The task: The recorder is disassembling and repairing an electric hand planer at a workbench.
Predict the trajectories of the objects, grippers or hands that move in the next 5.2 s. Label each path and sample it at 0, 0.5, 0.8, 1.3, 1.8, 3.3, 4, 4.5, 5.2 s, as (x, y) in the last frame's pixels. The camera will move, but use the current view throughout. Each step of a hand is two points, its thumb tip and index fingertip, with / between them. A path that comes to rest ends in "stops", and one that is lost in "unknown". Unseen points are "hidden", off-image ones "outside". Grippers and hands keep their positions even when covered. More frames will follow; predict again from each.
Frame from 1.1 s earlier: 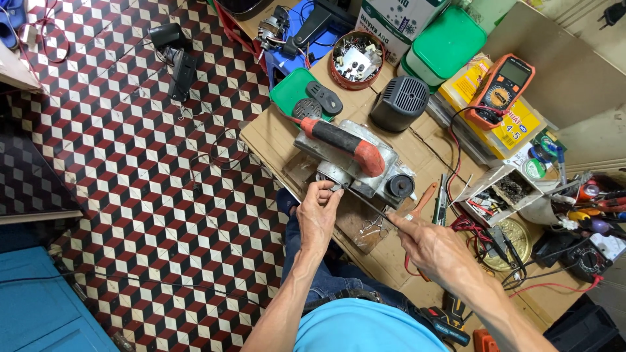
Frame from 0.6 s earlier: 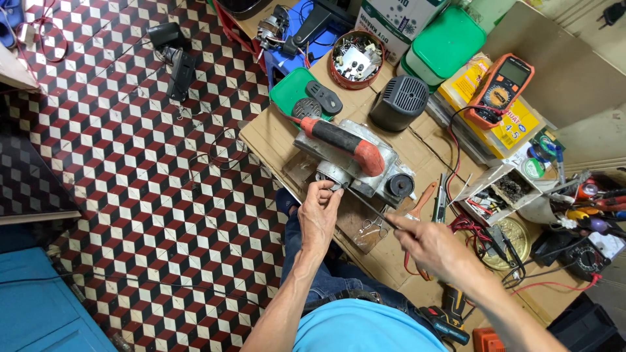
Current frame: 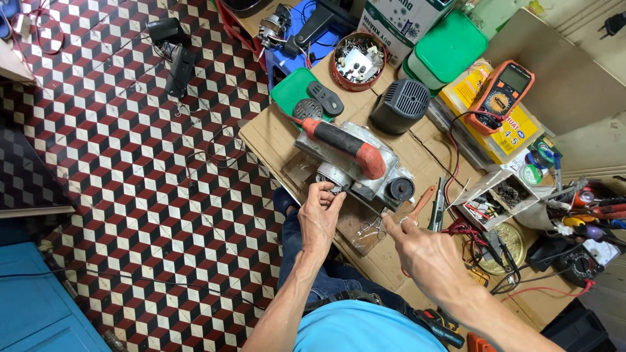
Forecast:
red-handled screwdriver: (401, 228) (407, 233) (412, 233) (414, 234) (421, 229) (416, 232) (405, 222) (406, 220) (412, 235)
left hand: (343, 195)/(331, 187) (341, 195)/(331, 190) (370, 210)/(378, 212) (370, 203)/(380, 202) (372, 200)/(381, 198) (371, 203)/(383, 201) (309, 191)/(310, 161) (311, 194)/(313, 160) (319, 198)/(315, 165)
right hand: (406, 245)/(385, 213) (401, 223)/(385, 219) (402, 219)/(391, 221) (407, 233)/(406, 231) (445, 241)/(439, 246) (418, 248)/(426, 226) (411, 239)/(407, 218) (412, 236)/(411, 220) (419, 247)/(418, 231)

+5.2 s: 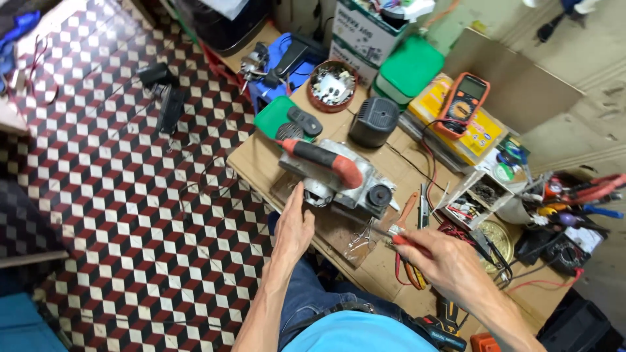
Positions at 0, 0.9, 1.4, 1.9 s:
red-handled screwdriver: (401, 240) (413, 199) (404, 183) (404, 183)
electric hand planer with red and black handle: (335, 176) (335, 176) (341, 165) (324, 150)
left hand: (307, 212)/(301, 180) (278, 223)/(279, 217) (231, 142)/(232, 135) (251, 105)/(261, 101)
right hand: (404, 250)/(403, 234) (412, 200)/(419, 192) (376, 184)/(394, 175) (321, 128)/(315, 136)

